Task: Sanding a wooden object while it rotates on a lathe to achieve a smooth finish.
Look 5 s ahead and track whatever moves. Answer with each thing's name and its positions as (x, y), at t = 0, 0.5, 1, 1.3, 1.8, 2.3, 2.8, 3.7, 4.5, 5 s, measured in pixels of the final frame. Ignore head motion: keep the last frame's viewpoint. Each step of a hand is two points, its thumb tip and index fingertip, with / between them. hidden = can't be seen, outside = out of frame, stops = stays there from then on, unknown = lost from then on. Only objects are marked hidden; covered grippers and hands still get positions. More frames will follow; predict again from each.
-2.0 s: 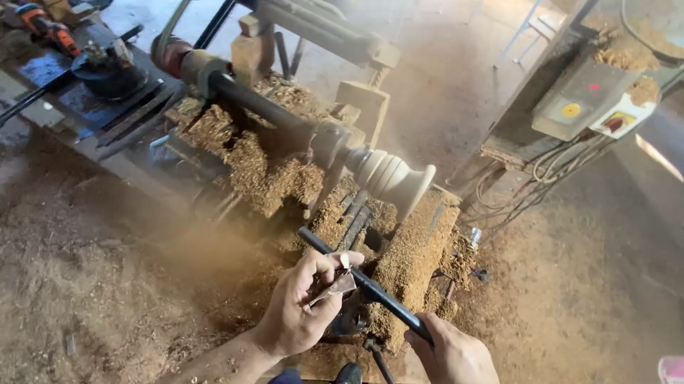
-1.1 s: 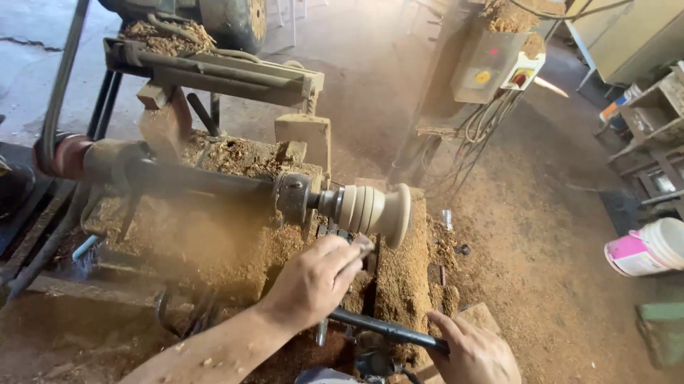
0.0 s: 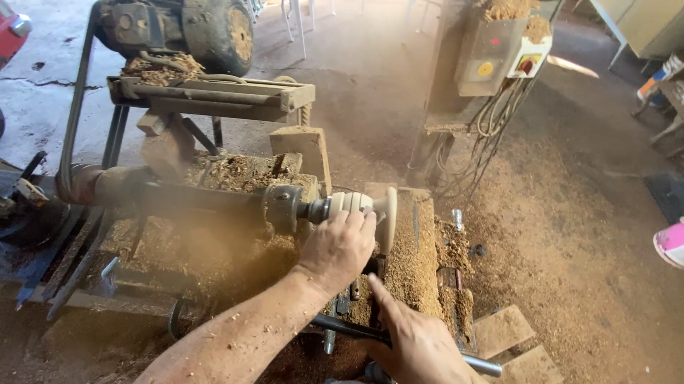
folded brown sandpaper: (378, 218) (362, 219) (354, 230) (362, 234) (365, 245) (367, 242) (364, 240) (369, 238) (363, 235) (359, 232)
black metal tool rest bar: (393, 341) (374, 335) stops
left hand: (372, 225)/(371, 220) (363, 226)/(358, 215) (356, 237)/(354, 233) (352, 238)/(359, 215) (354, 246)/(371, 222) (357, 246)/(371, 218) (349, 241)/(366, 213) (357, 241)/(374, 219) (349, 234)/(352, 212) (339, 243)/(360, 212)
right hand: (365, 349)/(372, 275) (334, 300)/(362, 234) (358, 264)/(351, 285) (360, 248)/(346, 271) (349, 246)/(330, 244) (351, 244)/(333, 253) (343, 250)/(331, 253) (349, 241)/(334, 253) (344, 243)/(330, 234) (343, 248)/(338, 271)

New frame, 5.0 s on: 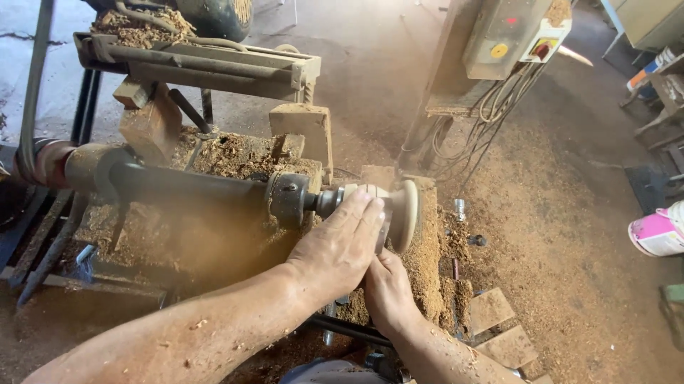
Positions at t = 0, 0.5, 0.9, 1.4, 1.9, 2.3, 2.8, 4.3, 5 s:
folded brown sandpaper: (382, 234) (386, 240) (387, 244) (392, 240) (393, 236) (351, 238) (333, 263) (368, 247) (368, 244)
left hand: (359, 246)/(384, 212) (368, 250)/(388, 216) (373, 251)/(390, 211) (376, 244)/(378, 214) (368, 240)/(376, 208) (333, 261)/(343, 231) (338, 282)/(343, 301) (376, 255)/(390, 261) (379, 258)/(387, 272)
right hand: (361, 250)/(356, 276) (361, 248)/(346, 258) (362, 250)/(345, 253) (367, 254)/(356, 259) (369, 254)/(360, 270) (339, 266)/(349, 291) (340, 308)/(342, 296) (362, 315)/(358, 282) (367, 317)/(365, 307)

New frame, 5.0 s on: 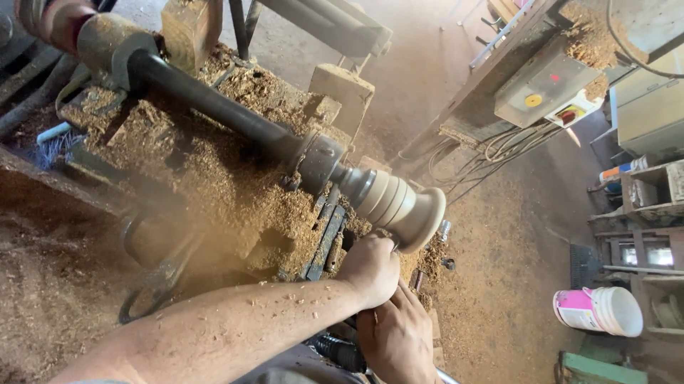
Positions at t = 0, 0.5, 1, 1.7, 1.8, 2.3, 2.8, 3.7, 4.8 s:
folded brown sandpaper: (387, 237) (383, 235) (380, 235) (381, 235) (382, 234) (381, 237) (369, 233) (380, 239) (387, 244)
left hand: (390, 253)/(392, 269) (393, 259)/(389, 262) (393, 256)/(388, 267) (388, 246)/(387, 259) (390, 247)/(387, 260) (375, 246)/(390, 249) (365, 244)/(372, 231) (376, 247)/(390, 245) (382, 311)/(397, 235)
right hand: (368, 307)/(367, 296) (360, 307)/(366, 319) (359, 308)/(362, 312) (357, 308)/(358, 299) (358, 307)/(360, 303) (367, 306)/(366, 275) (362, 309)/(357, 280) (368, 307)/(365, 276) (387, 265)/(396, 237)

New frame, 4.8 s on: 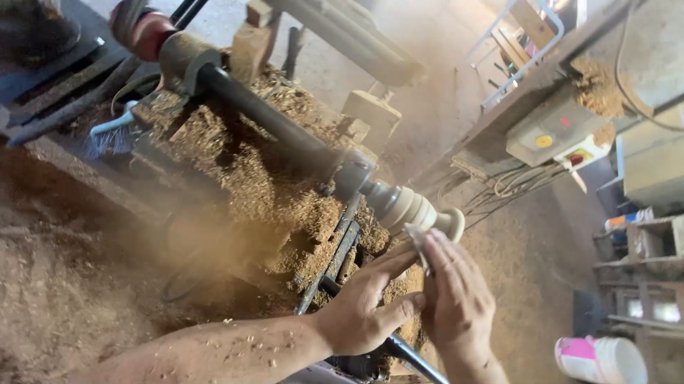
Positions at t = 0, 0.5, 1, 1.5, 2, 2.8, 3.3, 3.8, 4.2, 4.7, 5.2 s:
folded brown sandpaper: (419, 246) (416, 201) (427, 205) (421, 201) (416, 197) (413, 201) (397, 189) stops
left hand: (426, 291)/(435, 234) (395, 301)/(397, 306) (390, 311)/(403, 302) (386, 304)/(413, 284) (384, 312)/(396, 307) (395, 312)/(420, 295) (392, 311)/(417, 296) (390, 316)/(419, 296) (393, 320)/(417, 296) (388, 319)/(415, 300) (387, 311)/(405, 304)
right hand: (417, 266)/(429, 240) (415, 236)/(413, 207) (441, 188)/(433, 195) (417, 221)/(408, 198) (433, 224)/(415, 199) (423, 214)/(410, 199) (401, 194)/(397, 186) (400, 203)/(404, 193) (401, 199)/(398, 190) (403, 201)/(401, 190) (405, 203)/(407, 186)

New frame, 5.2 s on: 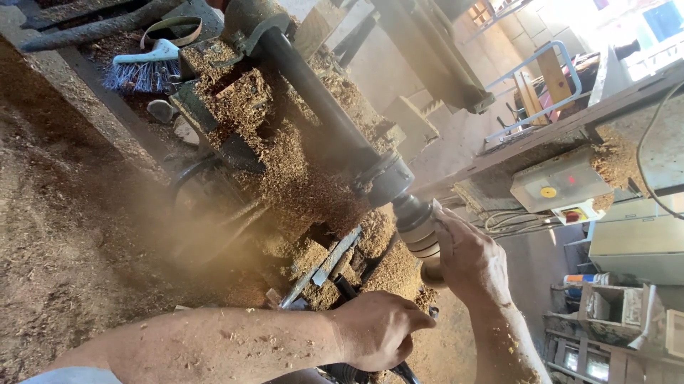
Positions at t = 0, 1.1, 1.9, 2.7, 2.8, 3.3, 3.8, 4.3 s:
folded brown sandpaper: (436, 208) (429, 341) (455, 256) (465, 235) (466, 232) (452, 321) (453, 343) (452, 333)
left hand: (407, 330)/(427, 327) (426, 347)/(427, 341) (460, 258)/(448, 261) (470, 232)/(455, 232) (473, 231)/(456, 230) (466, 318)/(462, 309) (487, 355)/(468, 363) (456, 346)/(448, 321)
right hand: (438, 225)/(439, 208) (437, 346)/(448, 335) (432, 332)/(433, 318) (434, 342)/(444, 322) (436, 343)/(443, 325) (460, 358)/(478, 322) (442, 344)/(460, 317) (442, 358)/(454, 306)

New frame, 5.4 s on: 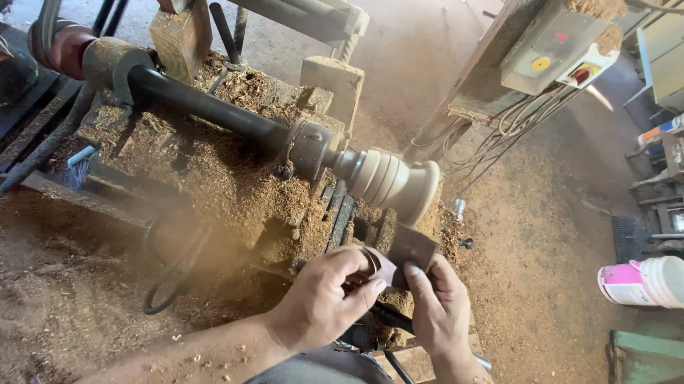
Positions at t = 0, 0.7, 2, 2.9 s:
folded brown sandpaper: (398, 256) (399, 287) (365, 245) (411, 186)
left hand: (382, 284)/(375, 286) (352, 284)/(362, 282) (360, 252)/(362, 215) (397, 190)/(420, 173)
right hand: (411, 269)/(402, 258) (442, 290)/(431, 274) (371, 260)/(359, 257) (373, 250)/(368, 250)

